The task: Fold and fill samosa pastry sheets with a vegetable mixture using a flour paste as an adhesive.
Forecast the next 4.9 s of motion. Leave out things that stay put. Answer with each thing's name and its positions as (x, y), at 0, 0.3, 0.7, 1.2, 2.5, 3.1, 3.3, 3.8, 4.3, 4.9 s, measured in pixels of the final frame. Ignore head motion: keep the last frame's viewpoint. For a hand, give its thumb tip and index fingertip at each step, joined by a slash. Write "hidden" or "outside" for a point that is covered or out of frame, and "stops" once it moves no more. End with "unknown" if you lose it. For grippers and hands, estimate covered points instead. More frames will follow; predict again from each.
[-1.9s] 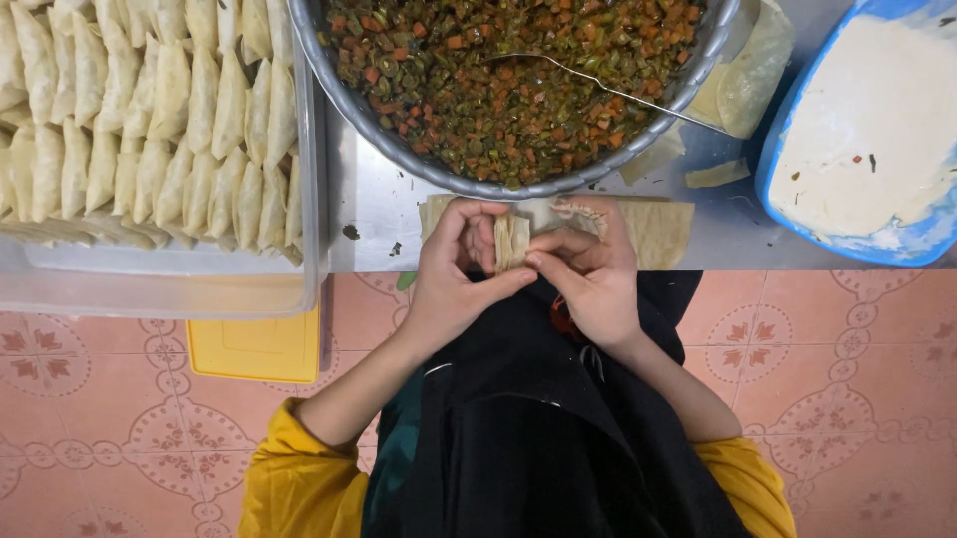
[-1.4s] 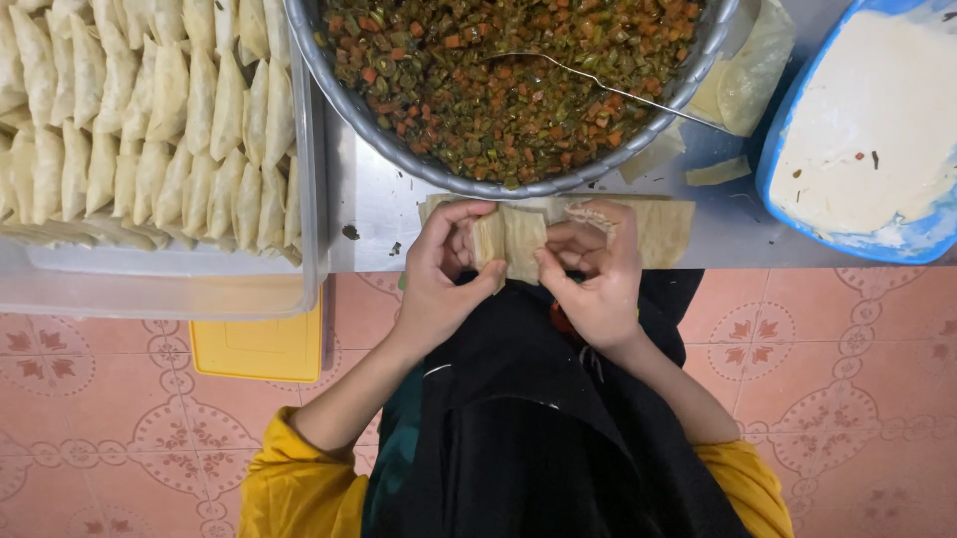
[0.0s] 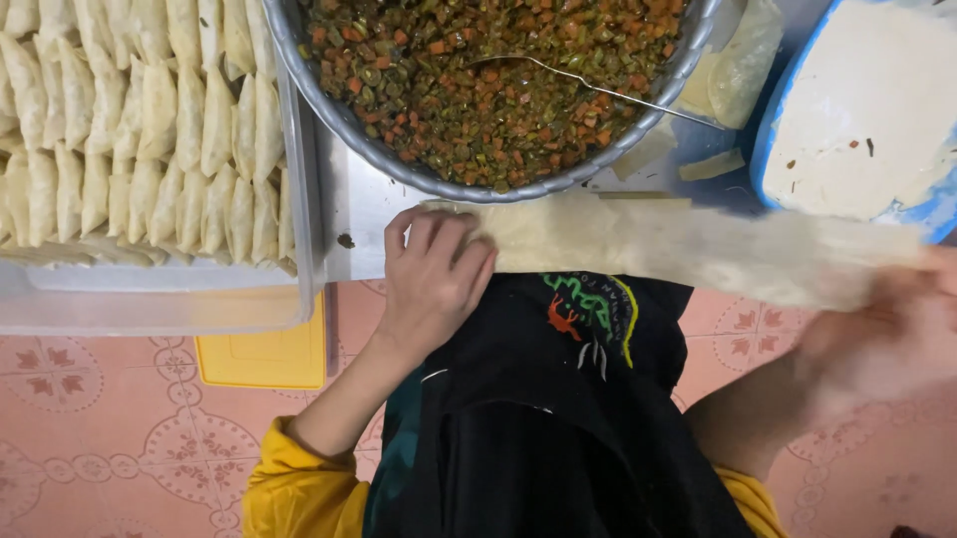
thin samosa pastry sheet: (703, 251) (776, 283) (873, 326) (686, 300) (672, 288) (669, 237) (660, 228) (648, 263) (440, 197) (339, 116)
metal spoon: (583, 82) (583, 82) (583, 82) (583, 82) (583, 82) (583, 82) (583, 82) (583, 82) (593, 90) (563, 93)
left hand: (489, 251)/(482, 244) (491, 251)/(500, 226) (573, 299)/(571, 248) (631, 292)/(691, 266) (628, 260)/(603, 126) (629, 211)/(685, 200) (622, 212)/(680, 181) (606, 231)/(643, 205) (415, 271)/(420, 189) (307, 164)/(280, 86)

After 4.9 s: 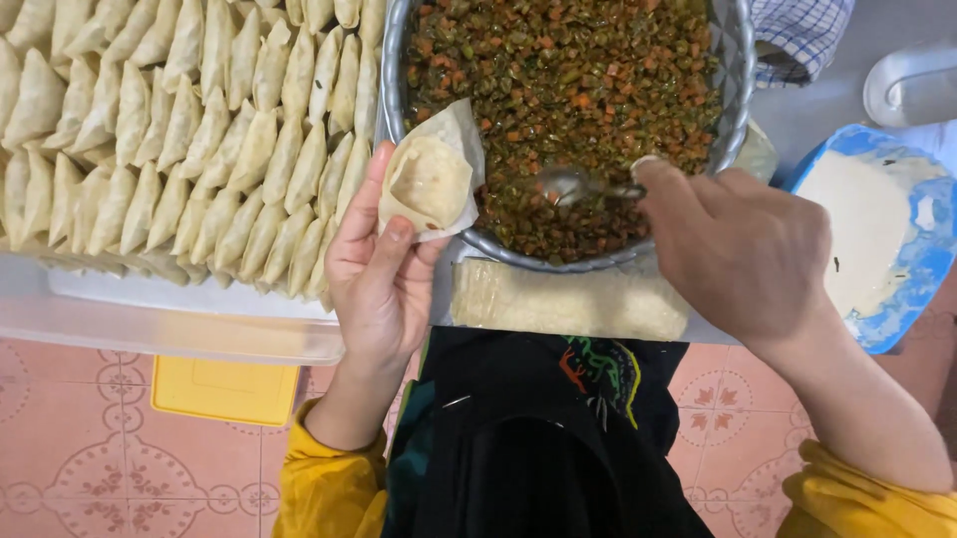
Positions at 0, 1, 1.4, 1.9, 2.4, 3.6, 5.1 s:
thin samosa pastry sheet: (432, 179) (546, 199) (526, 181) (451, 159) (460, 163) (551, 207) (626, 274)
metal spoon: (625, 191) (660, 188) (701, 158) (602, 196) (607, 196) (717, 228) (662, 208)
left hand: (403, 216)/(382, 147) (525, 220)/(515, 149) (476, 215)/(492, 154) (420, 194)/(396, 130) (433, 192)/(418, 138) (497, 204)/(526, 160) (581, 302)/(597, 275)
right hand: (662, 199)/(635, 172) (685, 216)/(715, 198) (726, 187)/(786, 176) (616, 198)/(631, 165) (624, 202)/(641, 174) (732, 250)/(752, 248) (687, 328)/(737, 245)

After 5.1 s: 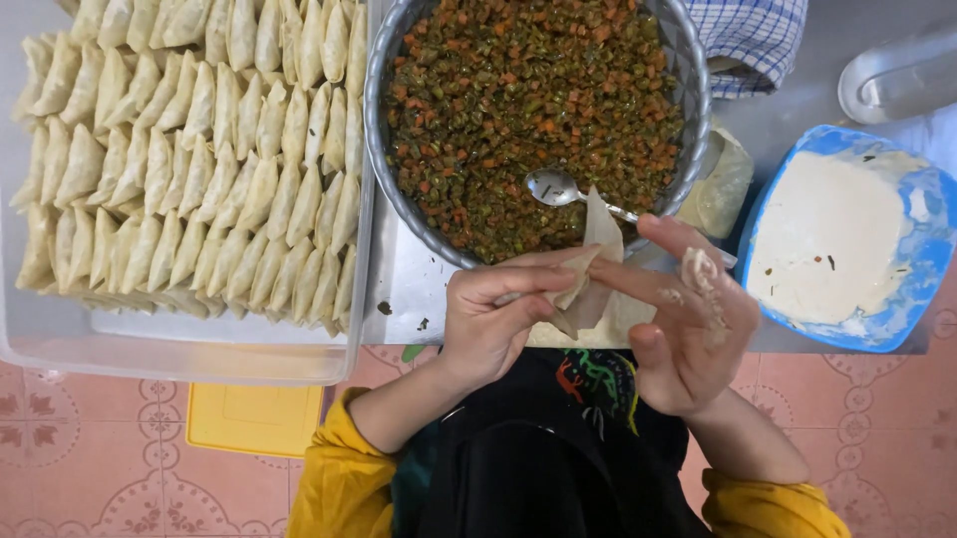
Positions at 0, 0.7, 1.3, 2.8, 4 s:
thin samosa pastry sheet: (583, 276) (568, 264) (560, 335) (636, 279) (665, 343)
left hand: (552, 307)/(564, 280) (557, 275)/(562, 218) (553, 269)/(572, 222) (629, 306)/(651, 282) (645, 325)/(656, 329)
right hand: (639, 322)/(669, 239) (629, 331)/(644, 303) (577, 376)/(584, 326) (868, 298)/(905, 233) (704, 371)/(808, 328)

